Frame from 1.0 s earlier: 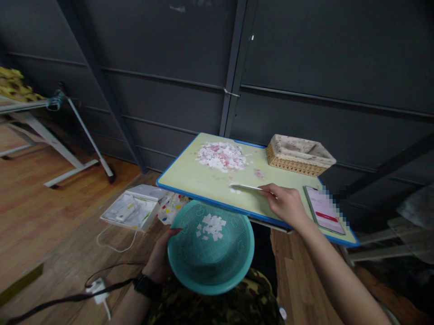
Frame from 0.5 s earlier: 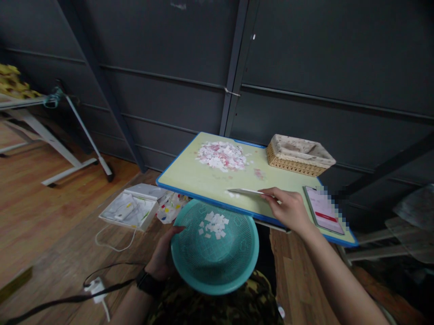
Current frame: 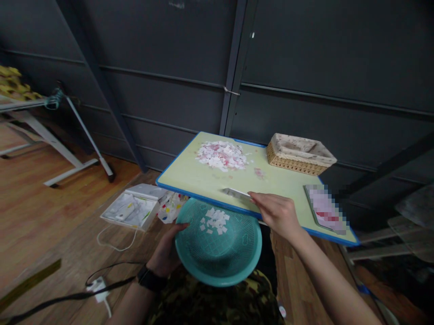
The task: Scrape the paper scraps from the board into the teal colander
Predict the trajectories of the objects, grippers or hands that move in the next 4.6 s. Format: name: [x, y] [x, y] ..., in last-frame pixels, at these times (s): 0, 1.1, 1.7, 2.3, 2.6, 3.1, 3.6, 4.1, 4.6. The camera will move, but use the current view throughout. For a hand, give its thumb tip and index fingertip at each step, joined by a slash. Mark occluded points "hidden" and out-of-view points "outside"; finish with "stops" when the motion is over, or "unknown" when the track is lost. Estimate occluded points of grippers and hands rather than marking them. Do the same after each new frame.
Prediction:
teal plastic colander: [218, 242] [218, 240] [216, 241] [210, 244] [209, 247] [209, 247] [209, 247] [210, 250] [212, 252]
white scraper card: [237, 194] [227, 207] [219, 176] [214, 178] [238, 177] [272, 166] [266, 167] [248, 168] [251, 162]
left hand: [191, 226]/[195, 222] [190, 222]/[194, 219] [189, 223]/[193, 216] [186, 227]/[188, 217] [185, 230]/[187, 223] [184, 230]/[185, 228] [185, 230]/[186, 227] [187, 234]/[187, 234] [188, 234]/[192, 229]
right hand: [256, 201]/[248, 197] [246, 213]/[235, 207] [229, 184]/[223, 178] [214, 191]/[209, 183] [244, 190]/[239, 180] [281, 165]/[280, 162] [274, 169]/[272, 165] [256, 165]/[253, 162] [258, 154]/[254, 153]

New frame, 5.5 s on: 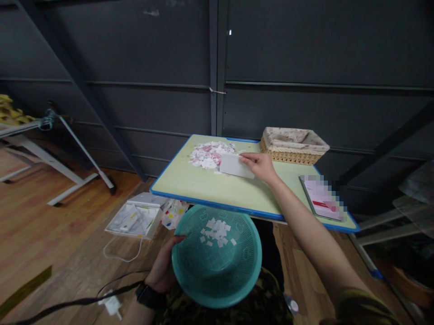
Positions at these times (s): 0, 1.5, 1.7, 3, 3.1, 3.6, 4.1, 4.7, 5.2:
white scraper card: [236, 166] [238, 170] [242, 170] [237, 175] [236, 175] [237, 183] [235, 177] stops
left hand: [189, 239]/[194, 231] [184, 237]/[189, 232] [183, 237]/[187, 233] [182, 237]/[187, 233] stops
right hand: [241, 158]/[238, 157] [243, 160]/[240, 160] [246, 158]/[243, 159] [240, 165]/[239, 164] [239, 165]/[238, 165] [238, 170]/[236, 169] [238, 166]/[238, 166] stops

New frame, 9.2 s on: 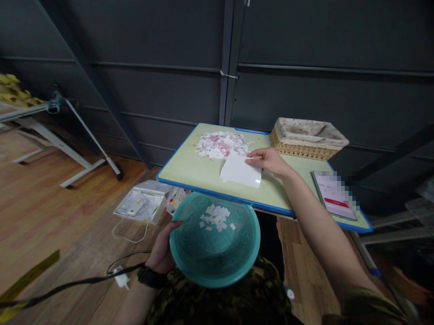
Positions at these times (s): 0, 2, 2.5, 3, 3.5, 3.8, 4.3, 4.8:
white scraper card: [241, 171] [264, 160] [269, 130] [233, 155] [228, 155] stops
right hand: [246, 161]/[247, 160] [270, 157]/[276, 160] [275, 135]/[279, 138] [249, 157]/[237, 147] [240, 157]/[229, 149] [246, 153]/[234, 146] [240, 155]/[229, 149] [243, 154]/[231, 148]

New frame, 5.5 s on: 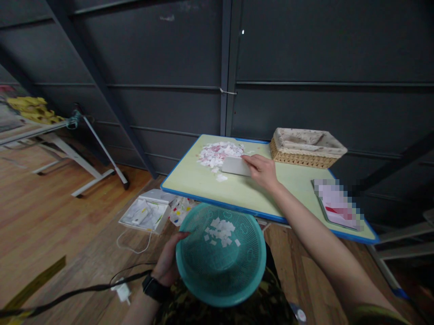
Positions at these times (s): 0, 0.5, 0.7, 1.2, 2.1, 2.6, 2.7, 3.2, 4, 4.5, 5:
teal plastic colander: [221, 254] [219, 251] [216, 247] [213, 241] [211, 237] [212, 237] stops
white scraper card: [236, 166] [234, 171] [232, 172] [226, 174] [229, 174] [227, 184] [227, 185] [225, 194] [239, 155] [223, 166] [227, 169]
left hand: [191, 236]/[195, 232] [190, 234]/[194, 233] [188, 231]/[191, 231] [187, 227]/[193, 219] [185, 226]/[189, 220] [186, 227]/[189, 215] [186, 226]/[188, 213] [186, 226]/[189, 213] [186, 227]/[192, 219] stops
right hand: [248, 162]/[239, 159] [242, 166]/[236, 164] [241, 166]/[234, 165] [230, 177]/[230, 182] [230, 172]/[234, 176] [229, 182]/[229, 179] [228, 183]/[230, 181] [227, 192]/[228, 190] [247, 158]/[245, 156] [232, 171]/[227, 167] [235, 169]/[231, 167]

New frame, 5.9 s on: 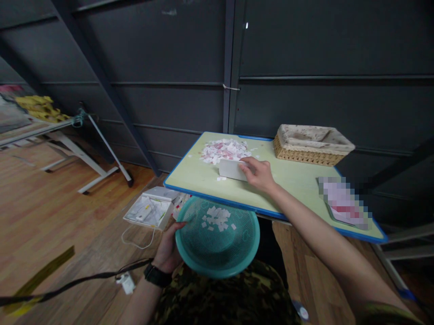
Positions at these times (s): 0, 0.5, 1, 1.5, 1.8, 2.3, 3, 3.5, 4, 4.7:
white scraper card: [233, 170] [239, 168] [238, 175] [236, 175] [238, 173] [236, 179] [243, 163] [245, 165] [244, 165] [240, 167]
right hand: [241, 167]/[237, 163] [245, 161]/[243, 159] [241, 165]/[240, 164] [239, 167]/[238, 166] [241, 165]/[241, 165] [239, 172]/[244, 173] [250, 154]/[251, 156] [250, 157]/[249, 157] [247, 158]/[247, 158] [244, 161]/[243, 159]

